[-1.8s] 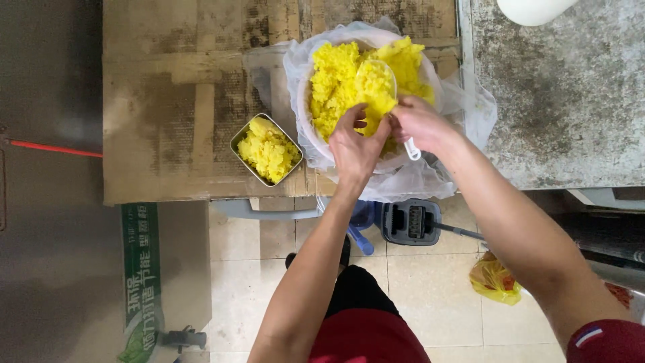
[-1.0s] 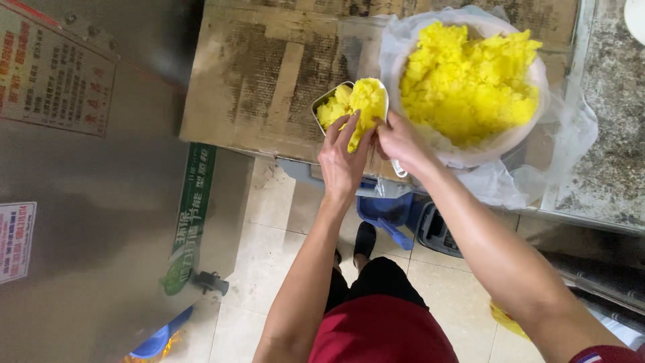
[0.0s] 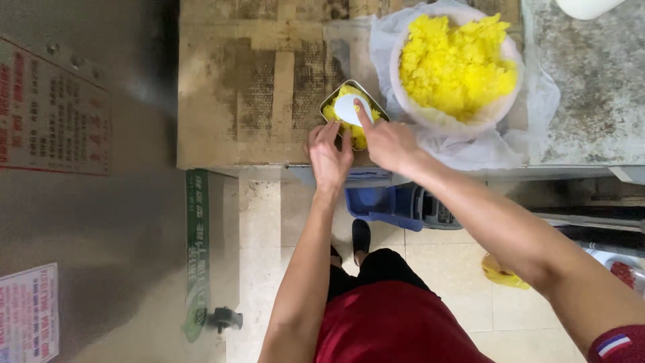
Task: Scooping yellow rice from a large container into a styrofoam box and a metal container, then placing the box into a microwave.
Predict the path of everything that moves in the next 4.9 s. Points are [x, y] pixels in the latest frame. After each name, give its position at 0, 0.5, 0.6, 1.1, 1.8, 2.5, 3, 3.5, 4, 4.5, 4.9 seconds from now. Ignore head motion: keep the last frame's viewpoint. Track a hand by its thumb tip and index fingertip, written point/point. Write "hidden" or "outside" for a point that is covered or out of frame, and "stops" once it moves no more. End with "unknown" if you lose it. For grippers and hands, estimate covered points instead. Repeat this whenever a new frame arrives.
white plastic rice paddle: [359, 114] [438, 65] [473, 52] [471, 53] [483, 99] [463, 113] [463, 116] [492, 97] [461, 111] [446, 112] [442, 111]
left hand: [346, 132]/[337, 121] [376, 90]/[370, 90] [419, 84]/[406, 88] [440, 87]/[439, 78] [442, 138]/[445, 130] [442, 153]/[445, 146] [430, 124]/[418, 137] [434, 139]/[428, 151] [447, 135]/[441, 149] [443, 144]/[438, 147] [438, 141]/[432, 144]
right hand: [378, 139]/[362, 98] [441, 88]/[430, 68] [478, 72]/[472, 71] [469, 84]/[472, 79] [510, 102]/[482, 92] [468, 127]/[472, 134] [494, 111]/[459, 103] [505, 103]/[490, 97] [467, 121]/[468, 119] [454, 122]/[452, 127] [448, 114]/[437, 114]

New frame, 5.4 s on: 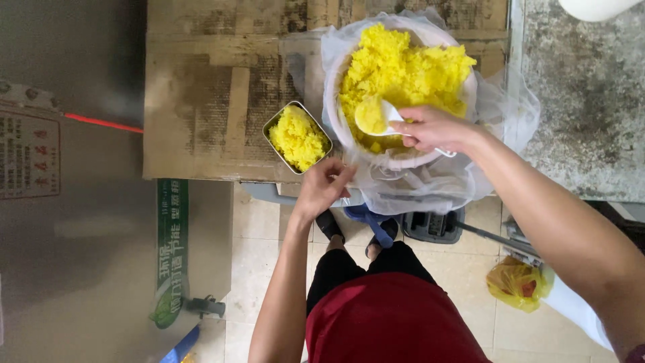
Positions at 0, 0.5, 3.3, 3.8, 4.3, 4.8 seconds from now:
white plastic rice paddle: [393, 123] [329, 121] hidden [386, 102] stops
left hand: [352, 169]/[350, 175] [265, 154]/[260, 140] unknown
right hand: [392, 127]/[388, 131] [334, 141]/[330, 117] unknown

